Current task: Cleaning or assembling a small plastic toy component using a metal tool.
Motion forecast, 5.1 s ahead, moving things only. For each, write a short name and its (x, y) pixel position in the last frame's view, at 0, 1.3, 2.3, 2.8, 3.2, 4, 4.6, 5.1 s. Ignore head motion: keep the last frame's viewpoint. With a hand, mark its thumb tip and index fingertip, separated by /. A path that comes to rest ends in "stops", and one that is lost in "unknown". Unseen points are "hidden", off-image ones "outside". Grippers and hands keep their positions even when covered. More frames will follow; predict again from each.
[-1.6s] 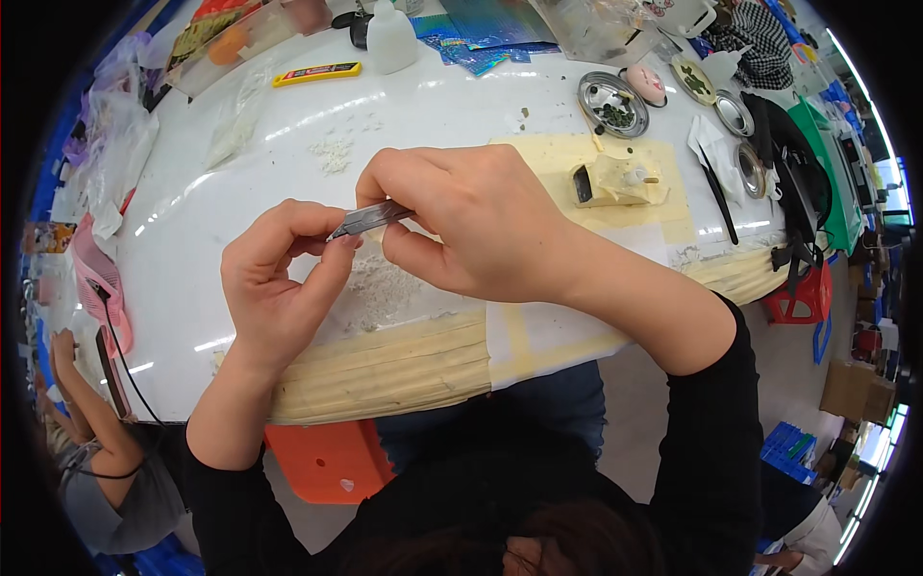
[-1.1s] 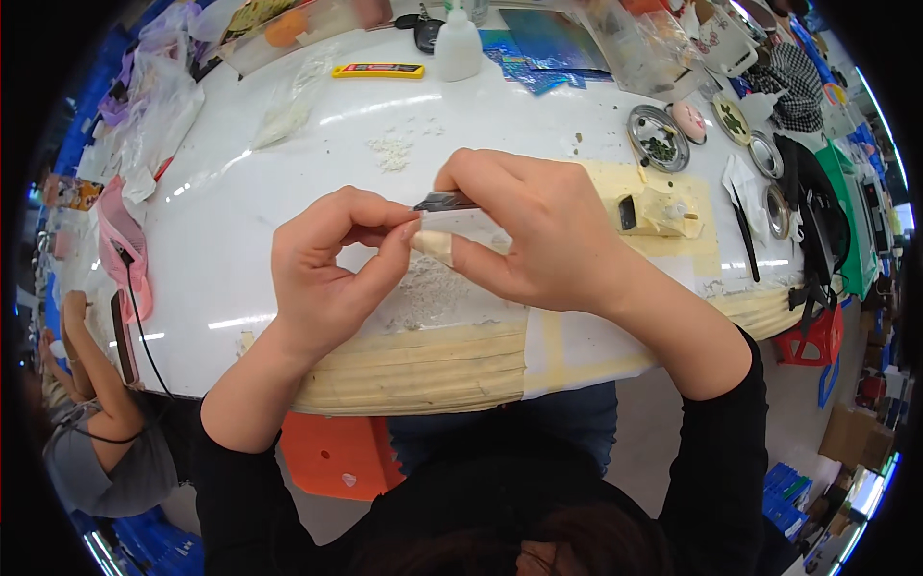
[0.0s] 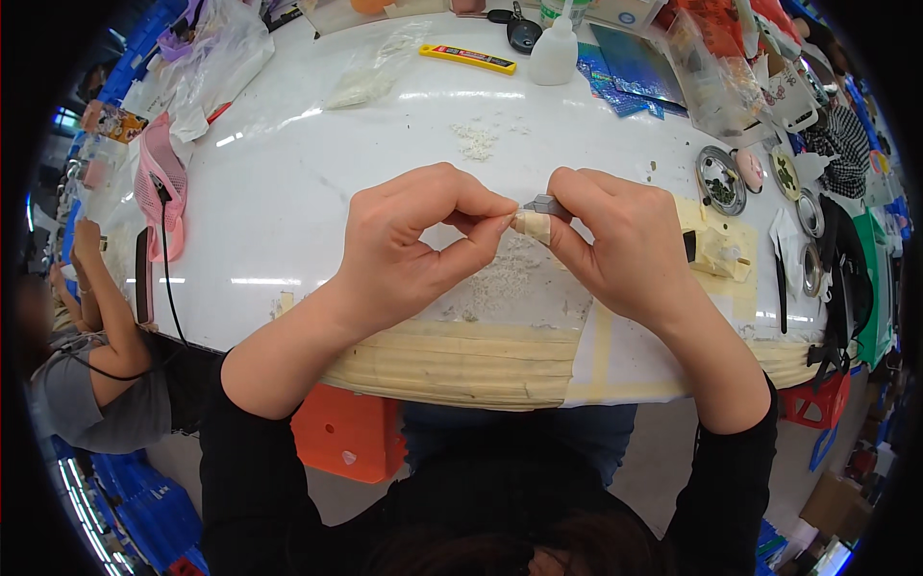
gray metal craft blade: (545, 204) (546, 221) (546, 212) (548, 211) (548, 212) (547, 223) (547, 222) (573, 184)
left hand: (488, 222)/(505, 208) (488, 219)/(497, 209) (501, 222)/(497, 224) (494, 236)/(500, 227) (493, 235)/(502, 225) (498, 213)/(492, 226) (464, 171)/(453, 175) (459, 175)/(450, 158)
right hand: (538, 222)/(568, 209) (549, 238)/(569, 223) (540, 230)/(569, 218) (536, 230)/(566, 221) (545, 230)/(566, 216) (550, 239)/(564, 228) (539, 237)/(569, 228) (562, 199)/(591, 199)

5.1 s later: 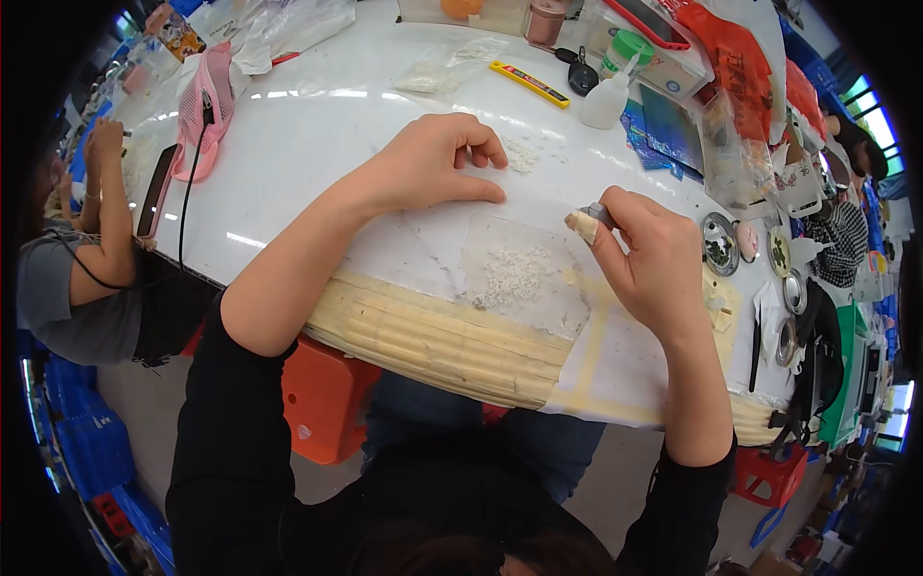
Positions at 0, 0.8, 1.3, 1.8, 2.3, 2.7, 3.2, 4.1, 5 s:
gray metal craft blade: (597, 213) (658, 198) (645, 156) (602, 218) (621, 216) (611, 240) (617, 201) (605, 233) (597, 225)
left hand: (497, 182)/(493, 165) (504, 246)/(505, 234) (517, 257)/(518, 247) (515, 267)/(509, 257) (528, 258)/(524, 247) (529, 276)/(535, 269) (560, 191)/(575, 191) (558, 216)/(568, 161) (549, 220)/(563, 207)
right hand: (585, 224)/(609, 229) (625, 196)/(652, 223) (613, 149)/(630, 179) (565, 219)/(582, 204) (584, 214)/(598, 197) (566, 242)/(589, 212) (592, 212)/(599, 194) (591, 240)/(580, 213) (566, 241)/(594, 228)

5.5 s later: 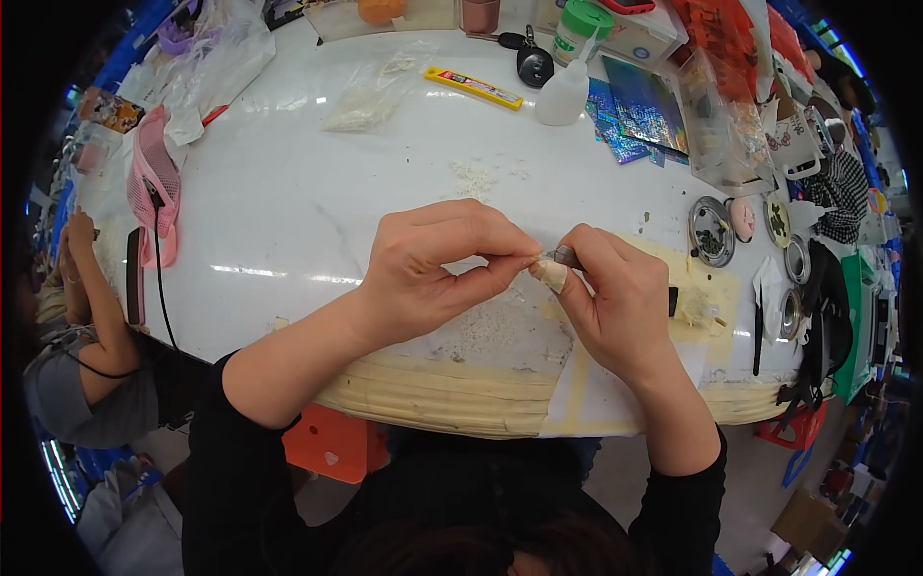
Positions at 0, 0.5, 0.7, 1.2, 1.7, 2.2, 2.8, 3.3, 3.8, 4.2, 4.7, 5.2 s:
gray metal craft blade: (565, 256) (564, 257) (565, 259) (566, 261) (565, 258) (567, 260) (565, 260) (572, 258) (588, 274) (607, 287) (592, 286) (568, 247)
tiny white plastic part: (541, 255) (541, 257) (542, 259) (540, 259) (540, 260) (541, 260) (541, 262) (528, 235) (540, 253) (545, 256) (540, 251) (532, 237)
right hand: (538, 271)/(570, 265) (539, 271)/(570, 268) (544, 271)/(569, 271) (549, 274)/(571, 269) (544, 274)/(573, 268) (549, 275)/(572, 270) (550, 275)/(572, 270) (551, 269)/(572, 263) (580, 279)/(544, 244) (581, 278)/(558, 252) (566, 275)/(550, 249) (539, 273)/(568, 252)

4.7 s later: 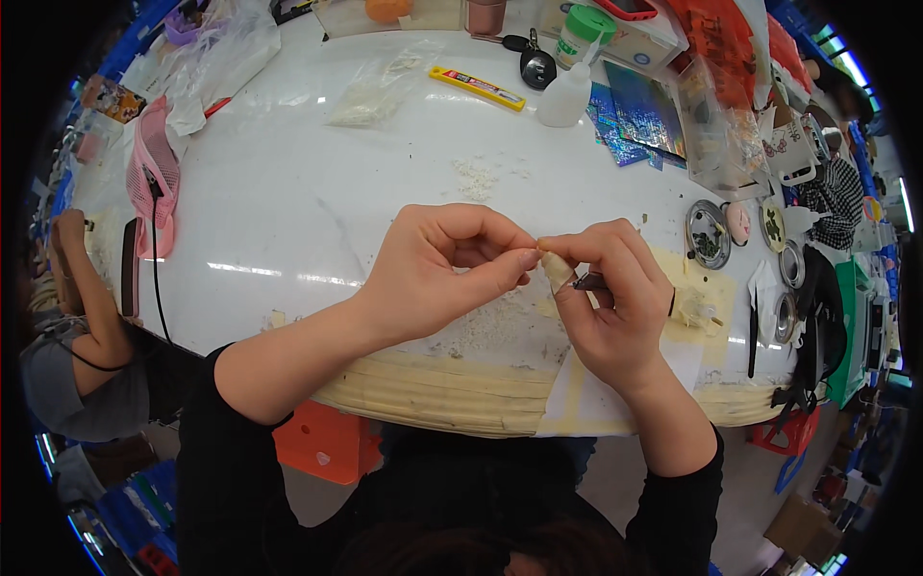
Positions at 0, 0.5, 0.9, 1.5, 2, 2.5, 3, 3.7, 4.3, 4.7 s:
gray metal craft blade: (591, 282) (567, 245) (563, 245) (561, 246) (561, 251) (563, 253) (567, 246) (579, 244) (564, 248) (565, 250)
left hand: (522, 261)/(528, 258) (507, 246)/(524, 238) (512, 250)/(526, 243) (511, 247)/(526, 242) (505, 248)/(527, 245) (516, 254)/(517, 249) (520, 251)/(513, 255) (514, 254)/(518, 250) (511, 248)/(529, 241) (508, 250)/(532, 241)
right hand: (564, 272)/(551, 245) (538, 271)/(567, 249) (549, 256)/(574, 254) (545, 261)/(573, 260) (549, 264)/(570, 265) (548, 269)/(571, 267) (553, 266)/(567, 256) (544, 269)/(557, 251) (548, 259)/(576, 260) (552, 261)/(573, 265)

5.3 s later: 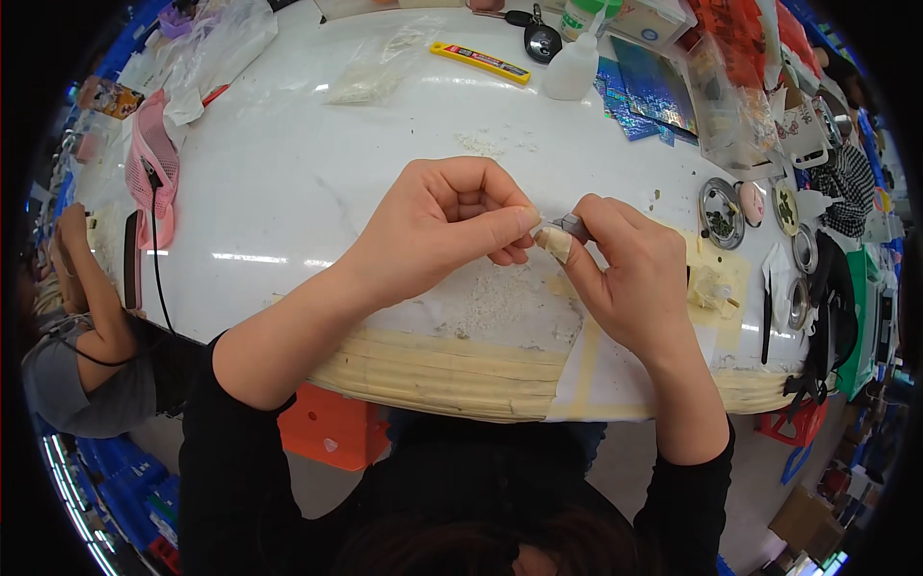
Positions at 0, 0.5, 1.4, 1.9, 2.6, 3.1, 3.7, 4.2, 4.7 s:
gray metal craft blade: (573, 225) (574, 221) (575, 229) (573, 228) (573, 227) (580, 218) (578, 222) (585, 221) (595, 223)
left hand: (527, 214)/(525, 223) (523, 230)/(532, 224) (519, 235)/(534, 227) (523, 209)/(517, 222) (500, 187)/(491, 194) (498, 225)/(495, 216) (503, 249)/(499, 235) (519, 201)/(536, 188) (524, 213)/(532, 149)
right hand: (557, 241)/(584, 240) (560, 237)/(586, 237) (564, 242)/(584, 243) (562, 239)/(584, 243) (550, 239)/(585, 244) (567, 233)/(591, 232) (565, 237)/(589, 233) (564, 232)/(588, 233) (573, 242)/(572, 214)

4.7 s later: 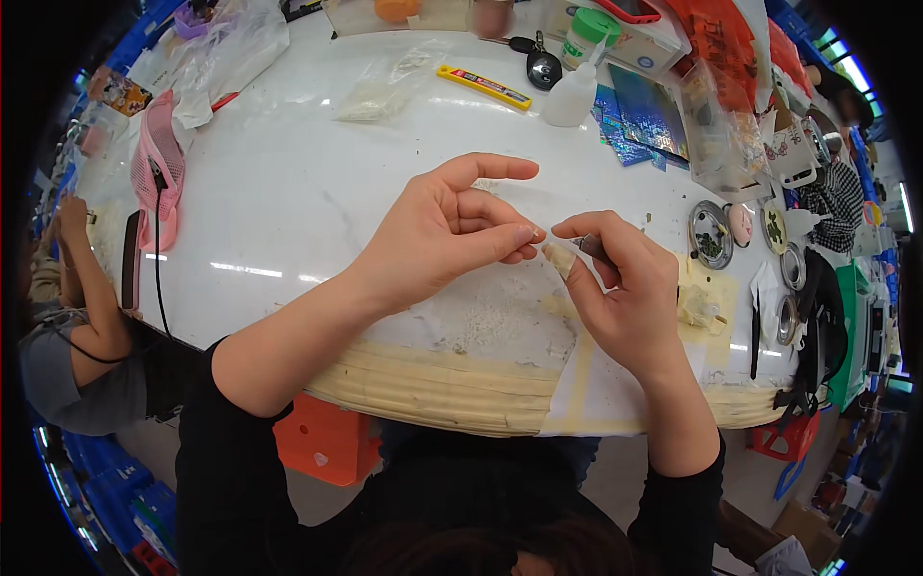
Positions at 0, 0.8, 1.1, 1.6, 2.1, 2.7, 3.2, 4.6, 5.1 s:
gray metal craft blade: (590, 245) (596, 271) (599, 271) (573, 245) (573, 245) (574, 244) (572, 245) (603, 248) (606, 247)
tiny white plastic part: (538, 232) (552, 253) (547, 249) (556, 242) (557, 243) (554, 242) (553, 244) (550, 248) (548, 249)
left hand: (524, 234)/(532, 174) (533, 251)/(546, 226) (531, 261)/(542, 252) (528, 255)/(543, 241) (528, 255)/(543, 241) (527, 253)/(540, 243) (525, 256)/(540, 243) (535, 249)/(538, 259) (537, 250)/(535, 262)
right hand: (569, 262)/(569, 236) (579, 277)/(563, 245) (579, 276)/(565, 249) (542, 260)/(579, 258) (543, 260)/(575, 260) (546, 259)/(578, 261) (547, 258)/(575, 258) (563, 257)/(547, 248) (559, 258)/(554, 249)

